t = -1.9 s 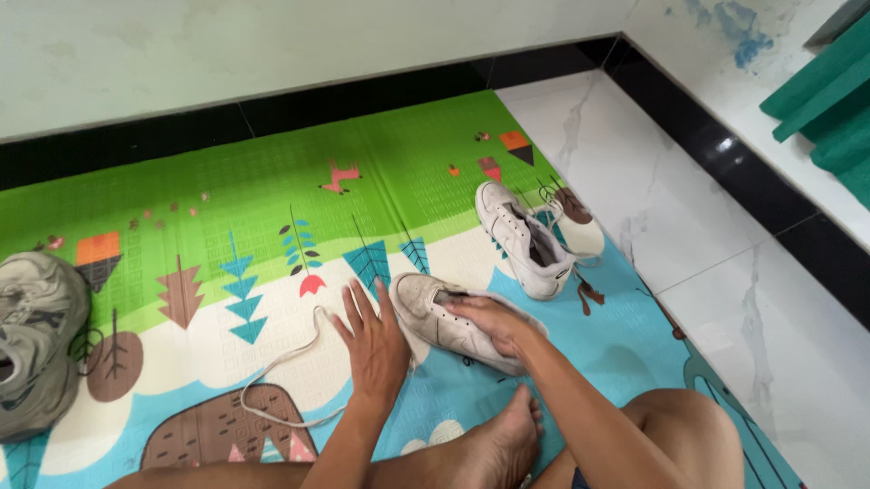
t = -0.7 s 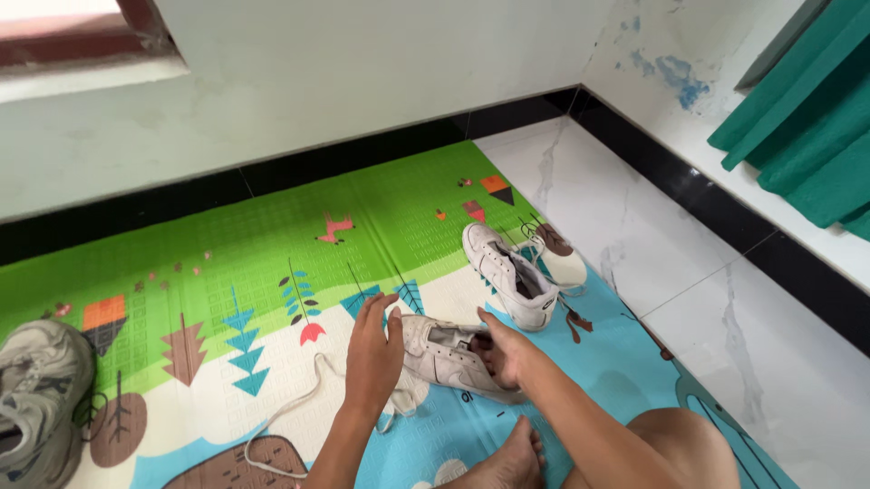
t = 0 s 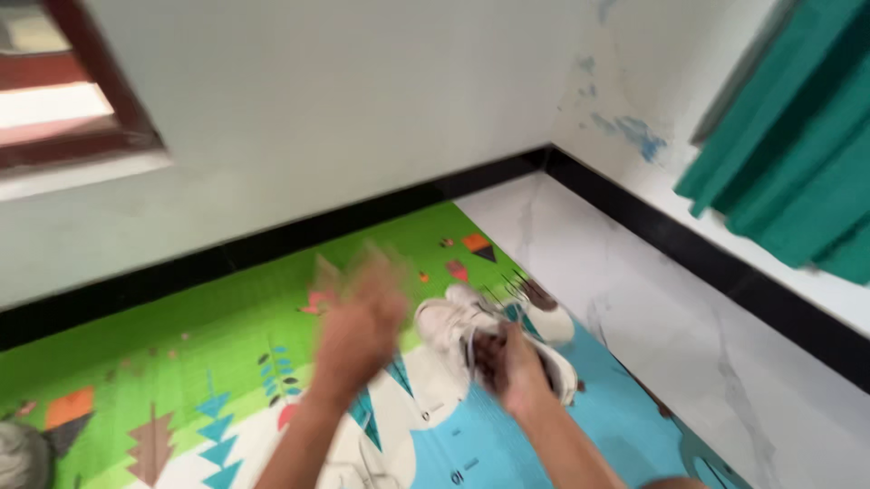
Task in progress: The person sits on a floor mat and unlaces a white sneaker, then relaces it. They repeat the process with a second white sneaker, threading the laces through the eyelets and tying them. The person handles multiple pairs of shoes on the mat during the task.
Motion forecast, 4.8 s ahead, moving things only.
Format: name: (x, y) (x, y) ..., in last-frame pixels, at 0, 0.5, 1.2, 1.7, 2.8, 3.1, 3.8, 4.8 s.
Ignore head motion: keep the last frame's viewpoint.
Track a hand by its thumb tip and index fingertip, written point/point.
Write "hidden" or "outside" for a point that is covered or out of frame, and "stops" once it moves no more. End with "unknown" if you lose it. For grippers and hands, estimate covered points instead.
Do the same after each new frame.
white sneaker: (476, 346) (471, 353) (454, 364) (443, 358) (475, 392) stops
white shoelace: (356, 471) (356, 471) (356, 471) (356, 471) (368, 430) (424, 251) (495, 293) (485, 375)
left hand: (401, 288)/(409, 252) (390, 302)/(402, 282) (390, 395)/(386, 382) (445, 374)/(425, 372) (363, 386)/(348, 373) (303, 280)/(330, 295) (446, 289)/(465, 295) (474, 294)/(473, 348)
right hand: (507, 311)/(479, 319) (501, 332)/(501, 341) (496, 331)/(503, 309) (450, 355)/(463, 336) (383, 372)/(385, 373) (674, 150)/(666, 154) (488, 247)/(479, 244) (483, 353)/(482, 344)

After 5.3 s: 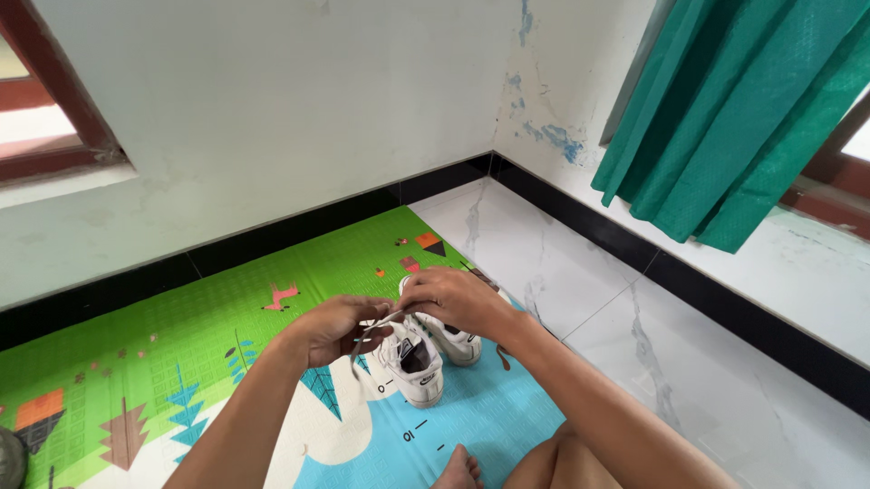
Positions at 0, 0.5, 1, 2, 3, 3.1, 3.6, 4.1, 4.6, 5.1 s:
white sneaker: (409, 360) (409, 360) (409, 360) (409, 360) (392, 358) (380, 352) (294, 365) (309, 379) stops
white shoelace: (377, 327) (369, 360) (368, 344) (352, 265) (310, 371) (297, 361) (245, 375) (264, 394) stops
white shoelace: (464, 298) (464, 298) (464, 298) (464, 298) (464, 298) (464, 298) (464, 298) (464, 298) (480, 320) (474, 325)
left hand: (379, 304)/(394, 309) (376, 305)/(393, 310) (381, 304)/(389, 315) (218, 252)/(227, 263) (313, 364)/(325, 364) (299, 354)/(310, 360) (269, 391)/(256, 377) (284, 377)/(259, 349) (440, 336)/(420, 344) (438, 355)/(425, 353)
right hand: (409, 313)/(401, 309) (390, 355)/(376, 358) (383, 348)/(366, 343) (484, 275)/(482, 293) (404, 400)/(417, 372) (389, 387)/(408, 366) (289, 422)/(312, 396) (390, 354)/(395, 336) (499, 328)/(497, 321) (481, 337)/(489, 340)

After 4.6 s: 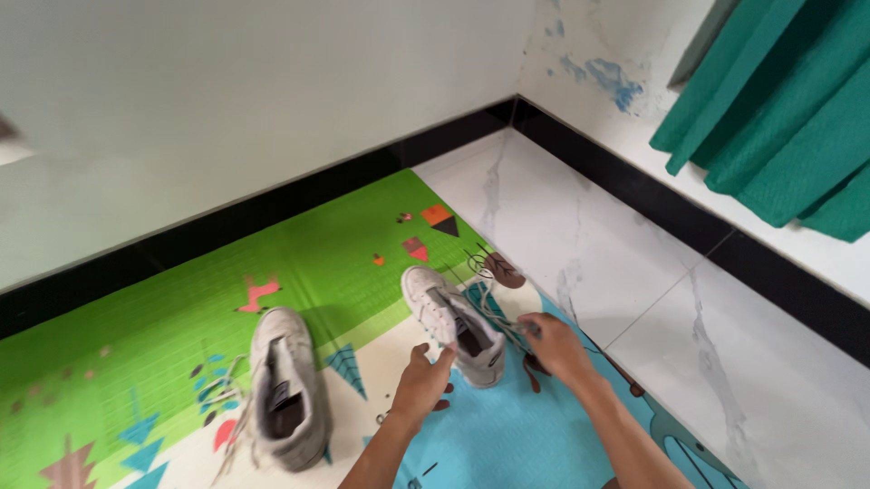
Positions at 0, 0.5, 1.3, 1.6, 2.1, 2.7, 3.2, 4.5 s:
white sneaker: (454, 325) (456, 339) (451, 407) stops
white shoelace: (500, 312) (493, 315) (468, 373) (460, 393) (473, 379) (479, 384) (471, 414) (431, 276)
left hand: (452, 347)/(427, 348) (449, 359)/(434, 353) (458, 409)/(454, 396) (453, 418)/(451, 408) outside outside (468, 434)/(466, 417) (344, 307)/(364, 311)
right hand: (525, 327)/(523, 317) (502, 334)/(511, 336) (472, 372)/(467, 358) (470, 395)/(463, 375) (483, 384)/(479, 370) (483, 384)/(479, 371) (468, 413)/(465, 403) (530, 288)/(522, 302)

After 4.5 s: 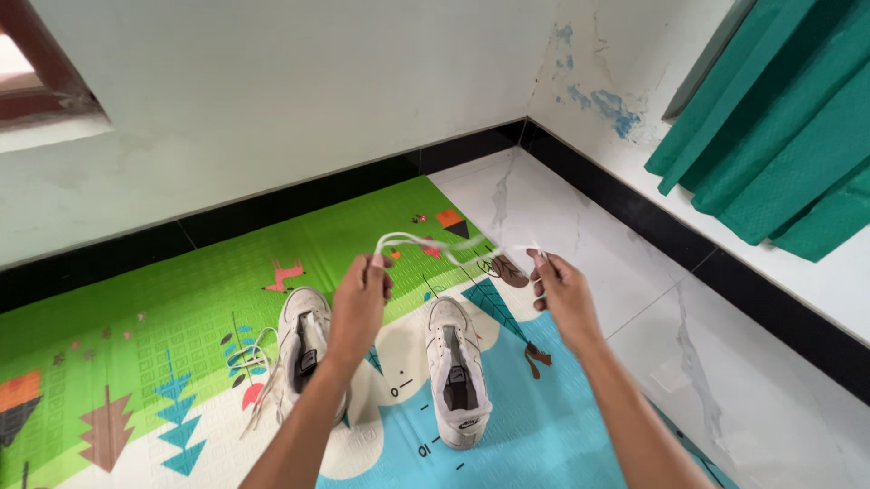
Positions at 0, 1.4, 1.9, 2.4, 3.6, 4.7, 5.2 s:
white sneaker: (304, 346) (304, 346) (304, 346) (304, 346) (310, 353) (360, 339) (360, 339)
white sneaker: (457, 371) (457, 371) (446, 351) (417, 324) (427, 326) stops
white shoelace: (261, 378) (261, 378) (261, 378) (261, 378) (261, 378) (290, 357) (305, 357)
white shoelace: (449, 253) (401, 361) (367, 320) (395, 407) stops
gray sneaker without laces: outside outside outside outside outside (138, 412) (153, 418)
left hand: (376, 268)/(391, 275) (399, 361)/(414, 355) (381, 337)/(390, 336) (403, 384)/(388, 368) outside (154, 454)/(158, 429) outside
right hand: (534, 268)/(526, 282) (467, 382)/(467, 373) (437, 409)/(440, 389) (412, 376)/(417, 346) (298, 434)/(301, 387) (289, 368)/(288, 339) (306, 369)/(303, 333)

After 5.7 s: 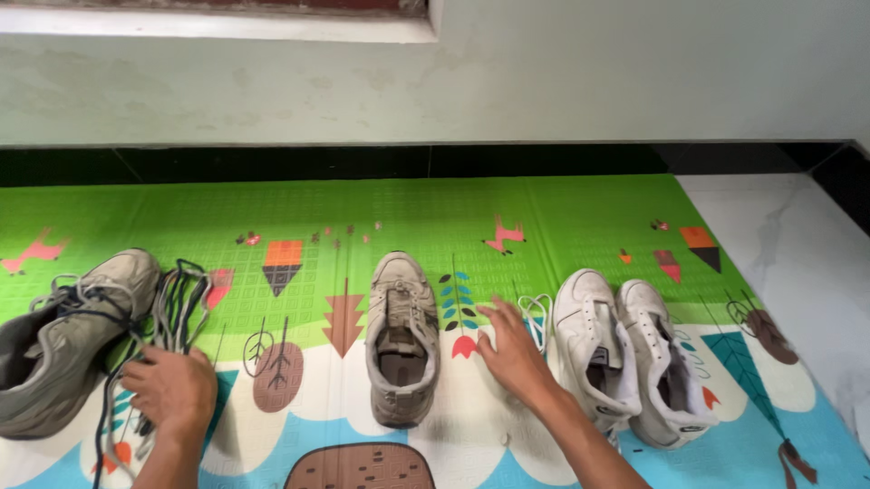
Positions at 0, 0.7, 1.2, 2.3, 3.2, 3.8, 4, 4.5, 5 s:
white sneaker: (595, 348) (595, 348) (595, 348) (595, 348) (595, 348) (595, 348) (595, 348) (596, 349) (562, 356)
gray sneaker without laces: (402, 340) (427, 338) (461, 341) (452, 351) (457, 341) stops
gray sneaker with dark laces: (71, 340) (71, 340) (71, 340) (76, 338) (283, 339) (326, 331) (337, 344) stops
bunch of black and gray laces: (166, 333) (271, 325) (397, 321) (404, 348) stops
left hand: (196, 350)/(143, 352) (311, 351)/(304, 337) (412, 368)/(406, 330) (139, 349)/(87, 311) (313, 335)/(305, 303) (355, 333)/(343, 305) (410, 338)/(391, 309) (636, 431)/(641, 401) (601, 449)/(603, 417)
right hand: (480, 336)/(482, 309) (430, 406)/(447, 384) (457, 415)/(472, 385) (439, 389)/(463, 350) (445, 410)/(463, 396) (445, 413)/(459, 389) (596, 389)/(599, 357) (684, 437)/(684, 402) (684, 457)/(687, 424)

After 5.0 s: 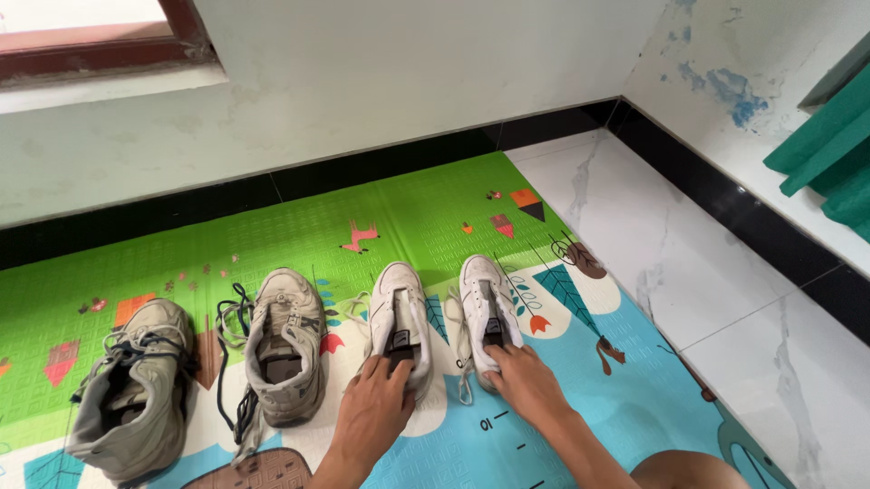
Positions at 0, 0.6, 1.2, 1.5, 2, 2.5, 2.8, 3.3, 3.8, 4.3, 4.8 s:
white sneaker: (400, 327) (378, 330) (390, 330) (416, 326) (403, 330) (403, 330) (402, 340) stops
white sneaker: (489, 316) (508, 323) (506, 323) (505, 321) (516, 342) stops
white shoelace: (461, 346) (461, 346) (461, 346) (461, 346) (461, 346) (455, 330) (475, 353) (569, 292) (512, 226) (494, 303) (517, 297)
left hand: (410, 395)/(407, 368) (399, 396)/(388, 364) (416, 383)/(416, 354) (436, 383)/(442, 352) (413, 383)/(419, 355) (423, 389)/(420, 356) (487, 329)/(478, 298) (479, 292)/(499, 316) (282, 203)/(314, 214) (426, 237)/(429, 237) (518, 292)/(517, 298)
right hand: (489, 375)/(490, 349) (496, 382)/(501, 361) (499, 379)/(496, 355) (500, 377)/(499, 355) (488, 372)/(493, 344) (463, 368)/(462, 349) (505, 332)/(508, 325) (702, 317)/(686, 283) (750, 259)/(738, 267) (607, 256)/(603, 260) (526, 299)/(519, 285)

